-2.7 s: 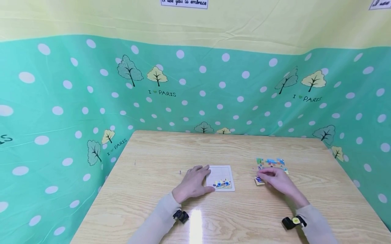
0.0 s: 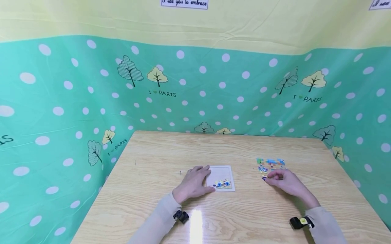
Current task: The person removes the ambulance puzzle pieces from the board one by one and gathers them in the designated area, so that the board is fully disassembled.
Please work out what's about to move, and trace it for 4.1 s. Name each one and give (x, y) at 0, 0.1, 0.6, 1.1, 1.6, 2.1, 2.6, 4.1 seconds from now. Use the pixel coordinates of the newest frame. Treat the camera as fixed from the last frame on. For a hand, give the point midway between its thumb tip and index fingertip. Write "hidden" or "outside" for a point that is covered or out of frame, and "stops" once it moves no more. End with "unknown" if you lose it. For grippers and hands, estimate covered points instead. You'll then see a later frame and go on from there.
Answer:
right hand: (266, 181) (265, 181) (255, 182) (245, 183) (234, 183) (223, 182) (219, 185) (222, 182)

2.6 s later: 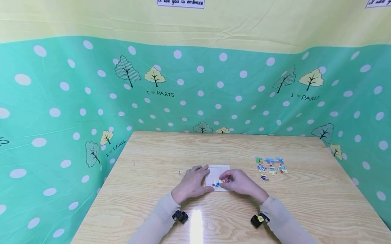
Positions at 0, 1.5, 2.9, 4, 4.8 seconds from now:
wide yellow puzzle piece with blue wheel: (218, 184) (220, 183) (232, 180) (256, 177) (273, 175)
right hand: (218, 184) (221, 182) (235, 178) (258, 174) (277, 172)

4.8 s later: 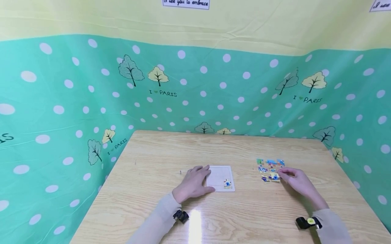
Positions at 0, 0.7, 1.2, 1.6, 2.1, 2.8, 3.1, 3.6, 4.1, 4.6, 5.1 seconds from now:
right hand: (278, 173) (279, 178) (279, 180) (278, 179) (262, 178) (231, 181) (225, 182) (225, 184) (225, 182) (227, 181) (229, 179)

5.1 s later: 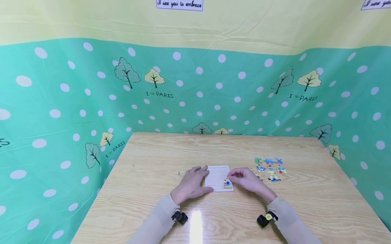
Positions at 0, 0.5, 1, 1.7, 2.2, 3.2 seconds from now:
corner puzzle piece with blue wheel: (227, 183) (238, 181) (250, 179) (268, 178) (282, 177) (285, 177)
right hand: (227, 179) (236, 176) (249, 174) (267, 174) (283, 173) (288, 177)

